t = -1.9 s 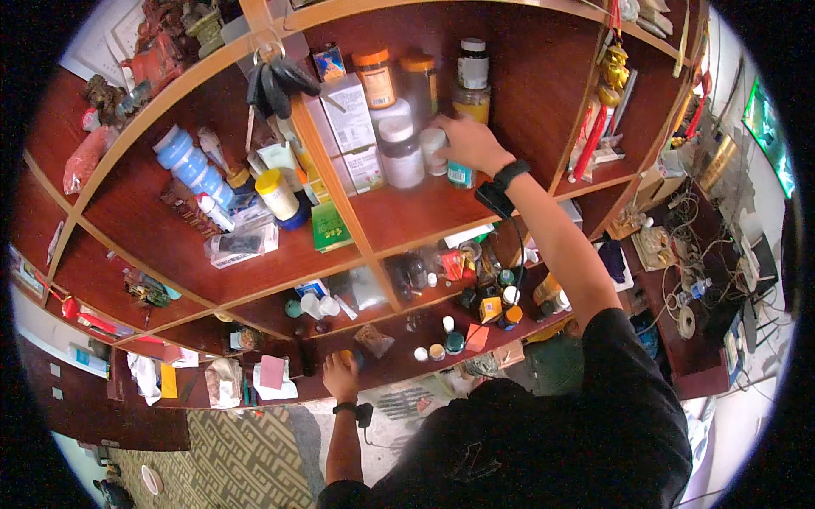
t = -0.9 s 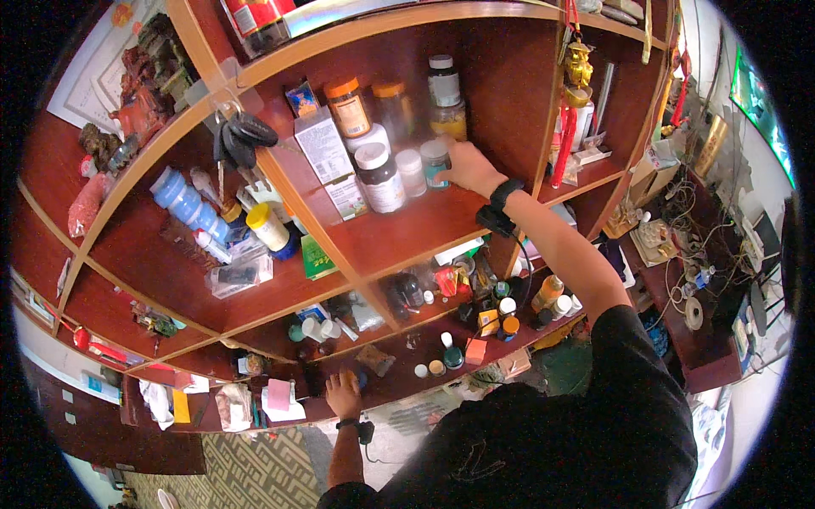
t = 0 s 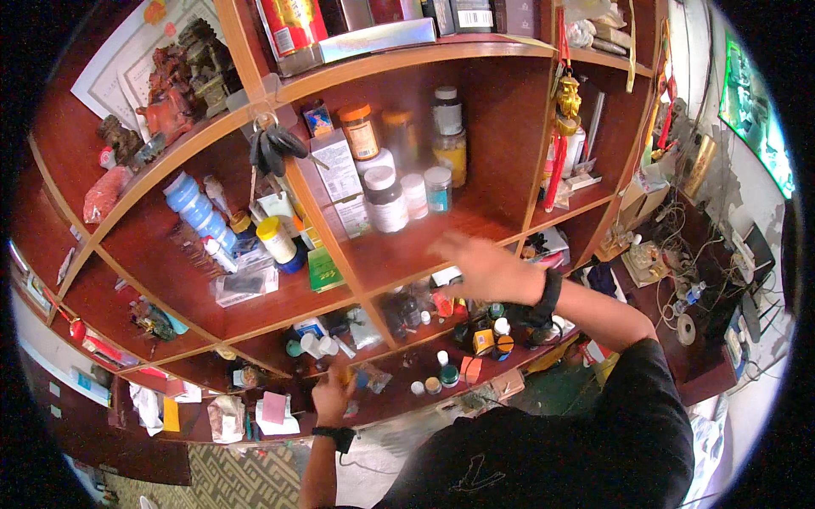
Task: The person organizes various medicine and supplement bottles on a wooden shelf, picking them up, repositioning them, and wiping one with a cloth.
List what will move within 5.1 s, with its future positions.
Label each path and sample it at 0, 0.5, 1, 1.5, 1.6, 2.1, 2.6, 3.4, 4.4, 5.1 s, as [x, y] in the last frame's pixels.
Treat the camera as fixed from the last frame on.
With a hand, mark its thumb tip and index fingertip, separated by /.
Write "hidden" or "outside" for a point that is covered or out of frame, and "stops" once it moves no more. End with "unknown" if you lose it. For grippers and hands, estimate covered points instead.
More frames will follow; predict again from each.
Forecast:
blue-label bottle with orange cap: [350, 378] [434, 297] [469, 184] [460, 183] stops
small bottle with green cap: hidden [415, 343] [404, 360] [411, 357] [425, 345] [464, 257] [489, 192] [480, 174] stops
clear bottle with metallic cap: [433, 386] [433, 386] [433, 386] [433, 386] [433, 386] [433, 386] [433, 386] [433, 386] hidden [427, 356]
small tan bottle with white cap: [418, 388] [418, 388] [418, 388] [418, 388] [418, 388] [418, 388] [418, 388] [418, 388] hidden [434, 357]
left hand: [356, 376]/[334, 367] [421, 304]/[397, 267] [389, 324]/[382, 304] [395, 327]/[397, 318] [413, 314]/[415, 305] [475, 265]/[476, 251] [407, 332]/[407, 324] [419, 382]/[416, 377] [443, 387]/[434, 384] [434, 355]/[420, 340]
right hand: [446, 294]/[430, 252] [433, 305]/[422, 245] [465, 186]/[481, 157] [451, 238]/[452, 210] [444, 312]/[431, 270] [455, 293]/[446, 244] [493, 189]/[491, 162] [479, 164]/[474, 144] [586, 218]/[580, 184] [491, 326]/[479, 292]

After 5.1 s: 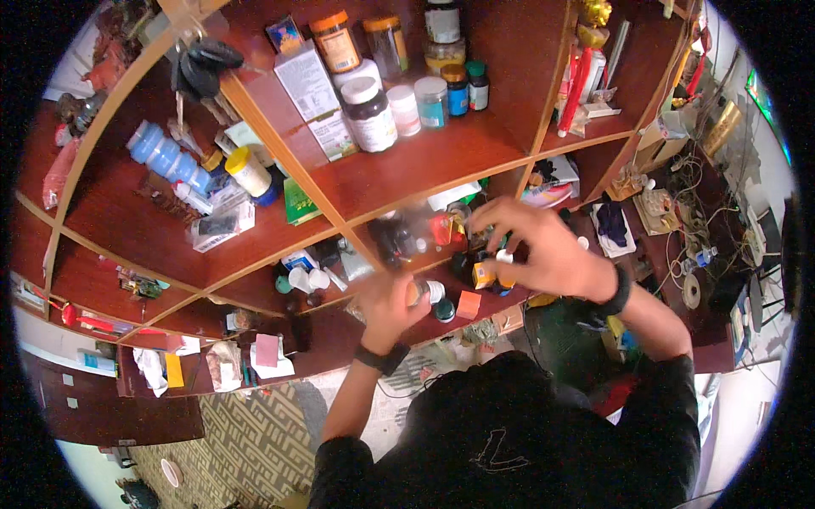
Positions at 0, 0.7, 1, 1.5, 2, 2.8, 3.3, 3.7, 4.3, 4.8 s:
clear bottle with metallic cap: [419, 293] [434, 78] [395, 62] [403, 63] [386, 71] stops
small tan bottle with white cap: [427, 294] [410, 242] [403, 219] [391, 182] [440, 130] [404, 67] stops
dark green bottle with white label: [444, 310] [444, 310] [444, 310] [444, 310] [444, 310] [444, 310] [444, 310] [444, 310] [445, 304] [437, 263]
left hand: [427, 291]/[411, 274] [411, 163]/[406, 163] [401, 161]/[395, 157] [401, 192]/[363, 170] [447, 147]/[422, 124] [422, 285]/[418, 279] [431, 305]/[427, 300] [428, 316]/[418, 307] [453, 312]/[437, 290] [436, 277]/[402, 244]
right hand: [491, 265]/[477, 224] [420, 103]/[429, 64] [385, 83]/[386, 52] [403, 76]/[407, 56] [444, 142]/[439, 112] [405, 77]/[412, 52] [413, 75]/[420, 50] [497, 34]/[489, 18] [577, 210]/[573, 161] [454, 287]/[437, 240]

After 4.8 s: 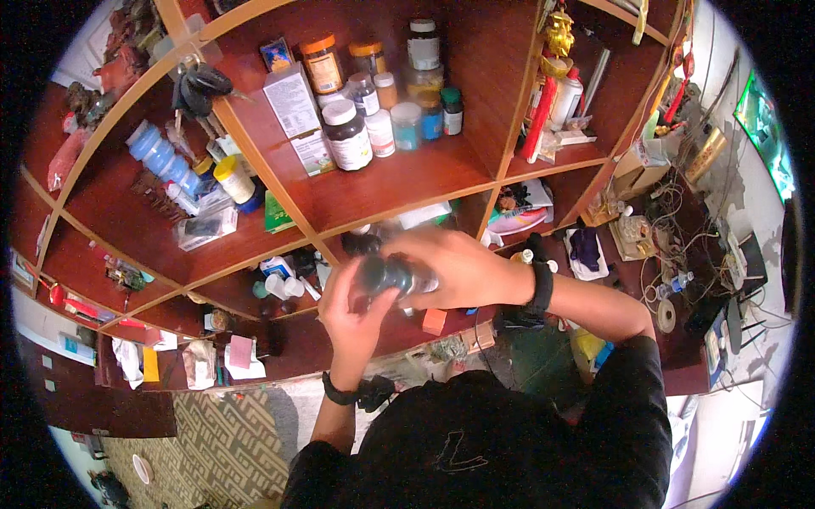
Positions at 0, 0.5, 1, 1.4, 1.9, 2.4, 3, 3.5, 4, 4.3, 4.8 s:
dark green bottle with white label: [392, 276] [449, 72] [415, 76] [392, 84] [389, 89] [318, 183] [312, 162] stops
salmon-red box: [434, 321] [434, 321] [434, 321] [434, 321] [434, 321] [434, 321] [434, 321] [433, 319] [405, 330] [389, 336] [365, 345]
blue-label bottle with orange cap: [471, 301] [471, 301] [471, 301] [471, 301] [471, 301] [471, 301] [471, 301] [471, 301] [471, 304] [474, 301] [344, 198]
left hand: [394, 290]/[364, 257] [346, 322]/[325, 302] [318, 351]/[310, 341] [330, 339]/[327, 332] [340, 332]/[340, 327] [341, 337]/[339, 329] [343, 334]/[342, 334] [435, 327]/[430, 302] [427, 335]/[421, 330] [390, 351]/[383, 343] [377, 348]/[365, 327]
right hand: [408, 300]/[393, 256] [435, 76]/[451, 55] [408, 74]/[423, 49] [386, 89]/[406, 49] [383, 101]/[401, 63] [324, 190]/[330, 147] [320, 169]/[327, 141] [439, 222]/[465, 216] [466, 313]/[476, 291] [469, 309]/[482, 288] [349, 212]/[370, 178]

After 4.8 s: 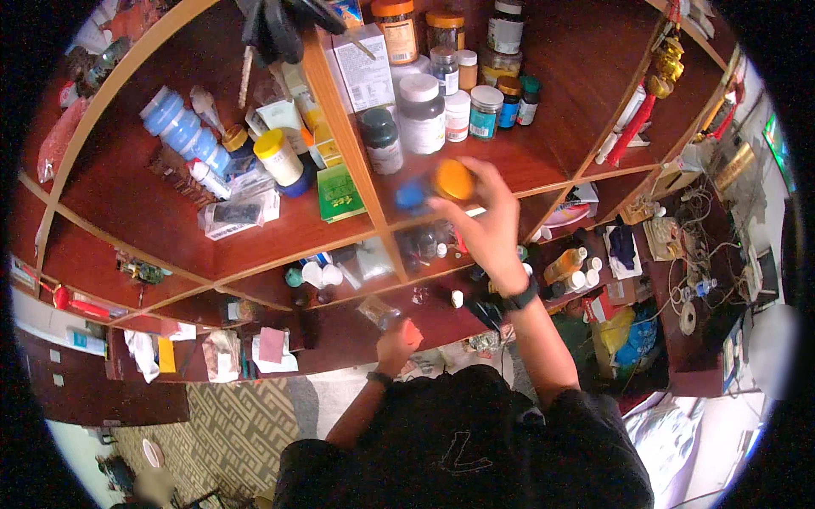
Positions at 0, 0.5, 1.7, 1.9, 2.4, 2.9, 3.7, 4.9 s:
salmon-red box: [409, 336] [408, 334] [485, 249] [498, 197] [466, 154] [446, 147] [433, 148] [435, 151]
blue-label bottle with orange cap: [436, 187] [398, 159] stops
yellow and white box: [504, 287] [504, 287] [493, 293] [493, 294] [490, 296] [492, 293] [478, 151] [464, 133]
left hand: [421, 339]/[409, 317] [418, 340]/[409, 318] [461, 276]/[426, 238] [457, 224]/[433, 181] [421, 167]/[425, 126] [417, 173]/[431, 150] [419, 173]/[406, 140] [425, 183]/[406, 137]
right hand: [436, 203]/[461, 166] [419, 204]/[431, 177] [499, 305]/[489, 285] [498, 306]/[488, 285] [496, 308]/[487, 290] [494, 305]/[486, 287] [484, 165]/[487, 130] [473, 142]/[476, 112]

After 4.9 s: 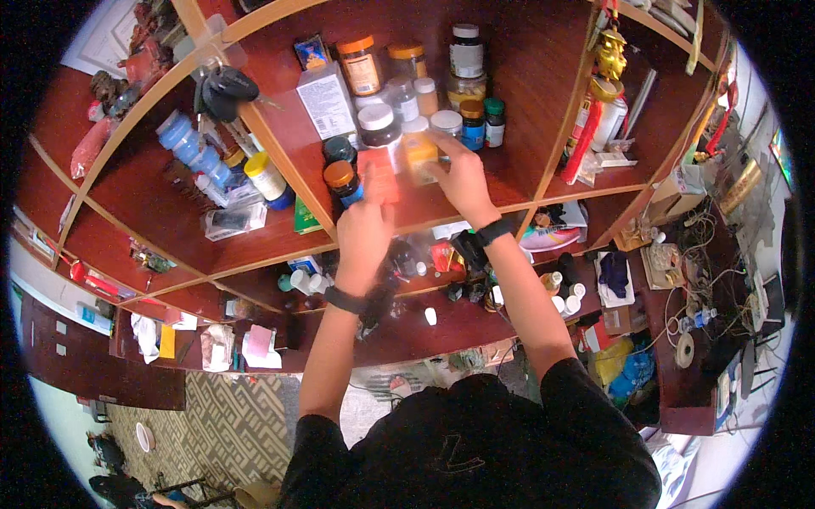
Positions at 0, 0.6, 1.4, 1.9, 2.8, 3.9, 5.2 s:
yellow and white box: [422, 157] [422, 157] [398, 166] [403, 170] [407, 172] stops
small white bottle with yellow-green label: [430, 316] [430, 316] [430, 316] [430, 316] [430, 316] [479, 181] [428, 153]
left hand: [383, 204]/[363, 162] [386, 208]/[361, 164] [401, 205]/[389, 175] [399, 181]/[401, 153] [409, 179]/[399, 160] [403, 186]/[392, 171] [398, 183]/[403, 150]
right hand: [428, 165]/[429, 136] [428, 167]/[434, 141] [407, 180]/[417, 152] [516, 193]/[527, 169] [457, 296]/[456, 281] [481, 197]/[485, 172] [433, 160]/[421, 141]

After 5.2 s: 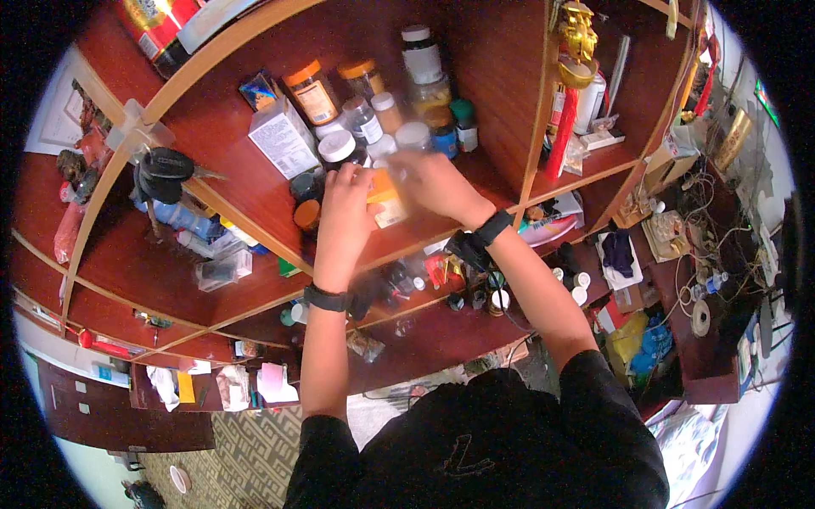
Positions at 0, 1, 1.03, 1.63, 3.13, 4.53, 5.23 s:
dark bottle with black cap: [540, 312] [540, 312] [540, 312] [537, 313] [411, 173] stops
pale bottle with wide white cap: [560, 301] [560, 301] [560, 301] [560, 301] hidden [556, 308] [526, 263]
left hand: [376, 209]/[374, 174] [368, 205]/[368, 167] [366, 205]/[367, 166] [446, 315]/[447, 287] [413, 345]/[410, 336] [408, 231]/[412, 221] [411, 230]/[413, 219]
right hand: [409, 177]/[392, 160] [566, 259]/[556, 258] [564, 267]/[556, 266] [532, 321]/[546, 308] [543, 260]/[545, 256] [552, 315]/[561, 296] [524, 276]/[554, 235]

